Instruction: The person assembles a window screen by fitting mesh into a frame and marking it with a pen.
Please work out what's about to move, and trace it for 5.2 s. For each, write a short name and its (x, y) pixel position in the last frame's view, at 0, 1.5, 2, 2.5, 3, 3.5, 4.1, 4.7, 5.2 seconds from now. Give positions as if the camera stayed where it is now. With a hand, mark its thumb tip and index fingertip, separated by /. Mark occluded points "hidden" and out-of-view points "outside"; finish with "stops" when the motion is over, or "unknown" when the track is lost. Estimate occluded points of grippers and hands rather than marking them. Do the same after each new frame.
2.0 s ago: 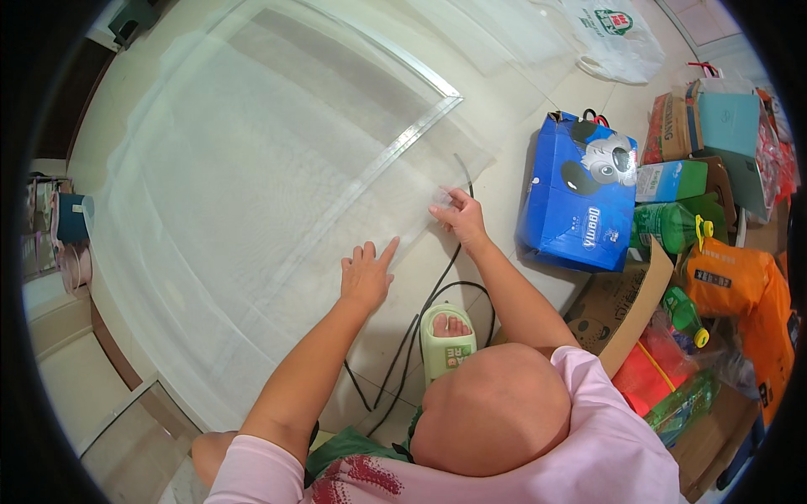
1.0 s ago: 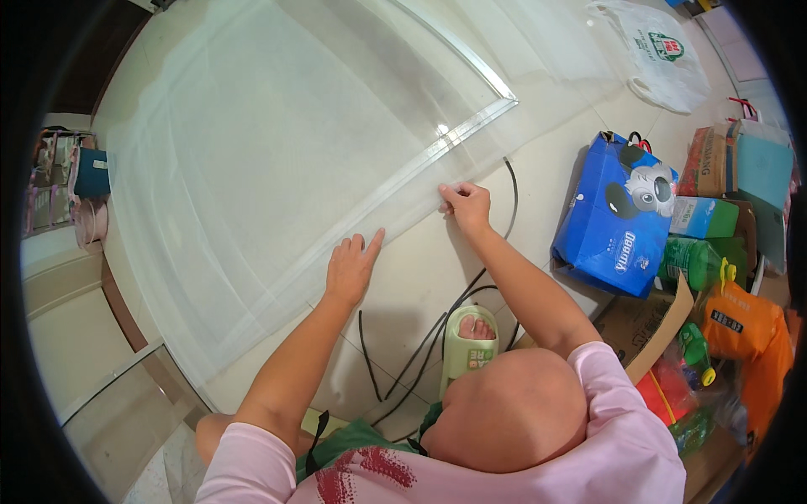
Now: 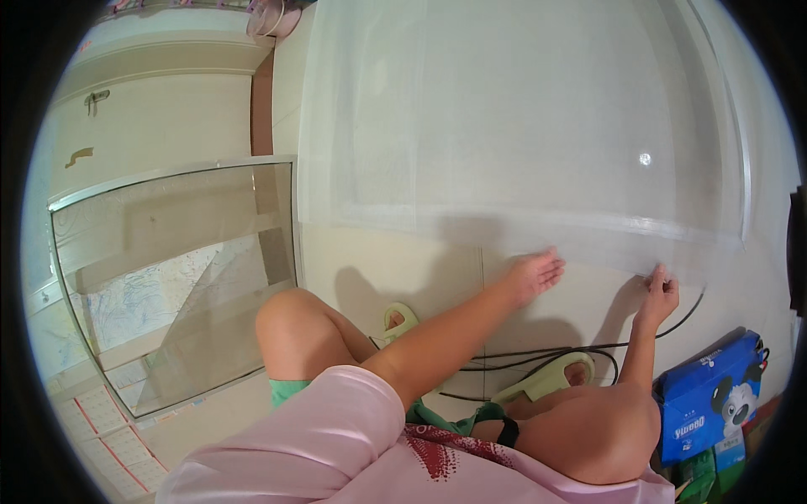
translucent white mesh sheet: (511, 113) (573, 132) (574, 131) (582, 129) (589, 128) (561, 112) (508, 96) (567, 93) (601, 98)
left hand: (550, 251)/(555, 256) (611, 305)/(630, 266) (609, 305)/(631, 266) (608, 304)/(630, 266) (610, 314)/(626, 266) (584, 326)/(597, 296) (450, 221)/(463, 231) (477, 180)/(483, 176) (514, 181)/(503, 159)
right hand: (659, 264)/(653, 277) (665, 265)/(660, 268) (666, 263)/(660, 268) (651, 256)/(650, 259) (689, 262)/(686, 268) (689, 259)/(688, 259) (708, 238)/(709, 238) (736, 244)/(737, 245) (716, 278)/(718, 272)

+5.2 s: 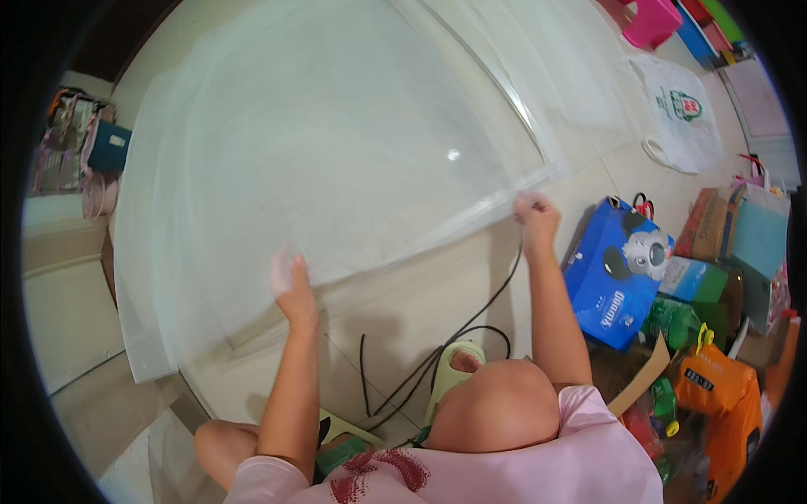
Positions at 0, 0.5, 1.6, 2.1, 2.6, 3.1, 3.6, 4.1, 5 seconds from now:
translucent white mesh sheet: (322, 151) (347, 101) (335, 176) (331, 184) (322, 178) (328, 165) (326, 171) stops
left hand: (295, 256)/(281, 245) (276, 180)/(270, 171) (346, 303)/(345, 298) (354, 310)/(354, 310) (330, 290)/(330, 296) (309, 268)/(310, 270) (329, 289)/(329, 287) (331, 291)/(329, 288) (353, 305)/(355, 318)
right hand: (519, 199)/(519, 193) (577, 122)/(577, 117) (528, 249)/(530, 251) (532, 252)/(532, 252) (515, 235)/(514, 236) (509, 210)/(509, 212) (516, 233)/(517, 235) (517, 238)/(519, 243) (512, 246)/(522, 254)

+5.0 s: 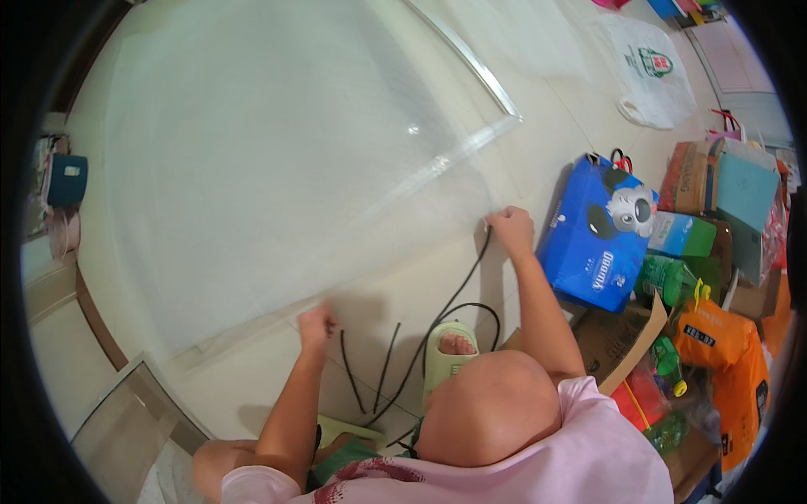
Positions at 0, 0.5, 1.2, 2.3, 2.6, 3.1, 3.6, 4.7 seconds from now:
translucent white mesh sheet: (290, 164) (268, 125) (268, 125) (268, 125) (268, 125) hidden hidden hidden
left hand: (328, 300)/(334, 313) (94, 438)/(132, 338) unknown
right hand: (491, 217)/(502, 224) (215, 408)/(227, 333) unknown

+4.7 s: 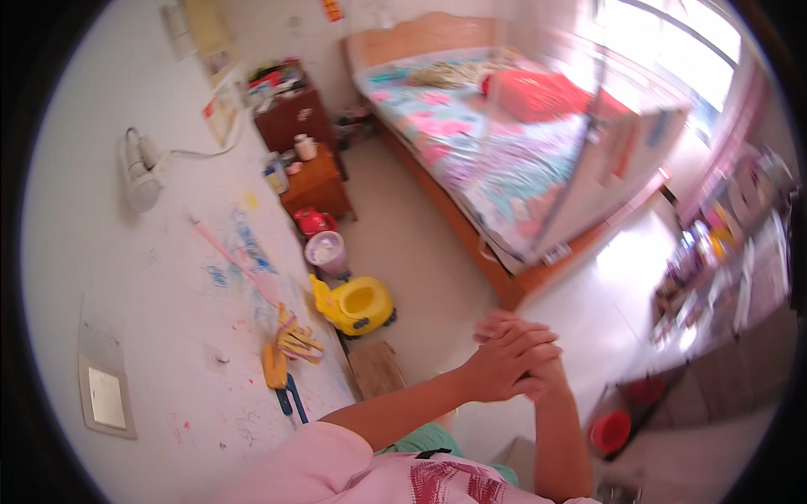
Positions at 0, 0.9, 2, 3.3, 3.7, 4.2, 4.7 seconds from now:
blue floral zip pouch: hidden (291, 72) (291, 72) (291, 60) (291, 64) (290, 57) (288, 52)
left hand: (532, 358)/(543, 341) (354, 92)/(355, 91) (302, 67)/(302, 66) (285, 67)/(283, 67) stops
right hand: (522, 331)/(508, 320) (364, 89)/(357, 93) (311, 68)/(309, 69) (294, 70)/(293, 69) (288, 80)/(287, 80) (294, 68)/(291, 67) (285, 60)/(285, 63)

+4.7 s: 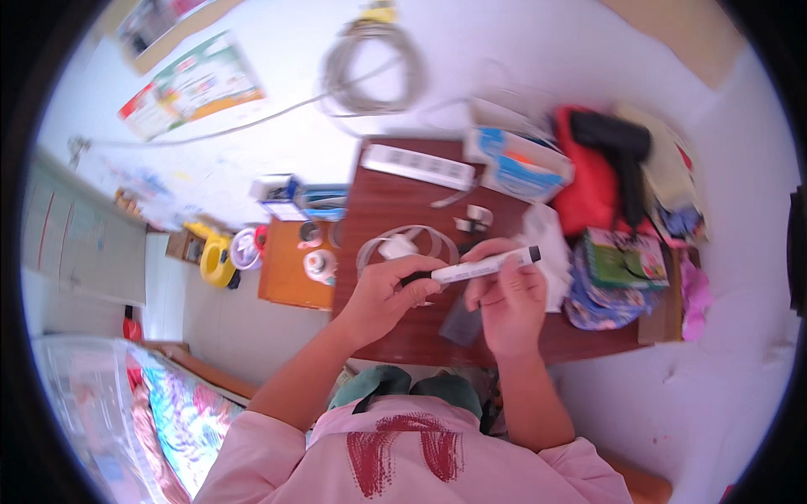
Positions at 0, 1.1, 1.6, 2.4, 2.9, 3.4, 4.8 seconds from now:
cream door with character posters: (88, 246) (88, 246) (88, 246) (78, 253) (85, 253) (78, 226) hidden
white marker with black cap: (474, 268) (91, 280) (79, 261) (79, 253) (78, 231) (83, 176) (130, 124)
left hand: (434, 288)/(442, 271) (95, 298)/(92, 297) (80, 272)/(79, 272) (80, 266)/(77, 264) (86, 268)/(85, 276) (99, 189)/(102, 190) (128, 130)/(128, 130)
right hand: (507, 261)/(485, 259) (83, 287)/(89, 292) (73, 264)/(77, 270) (77, 257)/(79, 259) (75, 236)/(76, 237) (79, 180)/(80, 180) (128, 124)/(127, 126)

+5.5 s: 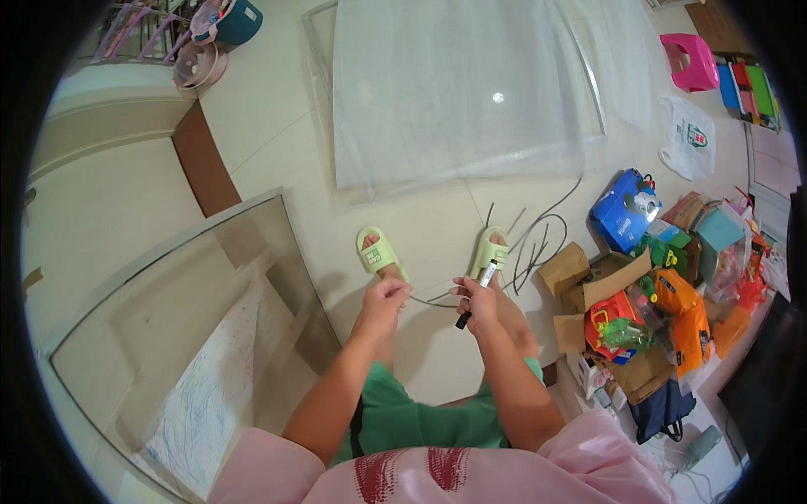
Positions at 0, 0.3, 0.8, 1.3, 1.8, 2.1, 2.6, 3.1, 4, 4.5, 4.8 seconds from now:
translucent white mesh sheet: (454, 82) (454, 82) (458, 98) (468, 88) (425, 93) (416, 98) (411, 105) (424, 86) (454, 36) (439, 79) (421, 91)
white marker with black cap: (478, 292) (474, 219) (519, 173) (516, 171) (488, 182) (479, 182) (467, 167) (478, 181) (566, 28) (511, 107) (499, 103)
left hand: (407, 289)/(409, 291) (406, 220)/(407, 221) (476, 174)/(484, 162) (465, 158)/(470, 157) (365, 161)/(360, 162) (349, 151)/(347, 151) (344, 134)/(346, 132) (357, 153)/(359, 149) (385, 87)/(380, 81) (361, 150)/(360, 156) (362, 177)/(361, 181)
right hand: (464, 275)/(456, 280) (462, 210)/(456, 211) (515, 161)/(519, 167) (516, 153)/(522, 161) (488, 163)/(485, 170) (477, 162)/(476, 172) (476, 146)/(467, 155) (473, 161)/(475, 171) (540, 30)/(539, 33) (496, 103)/(498, 103) (487, 105)/(489, 106)

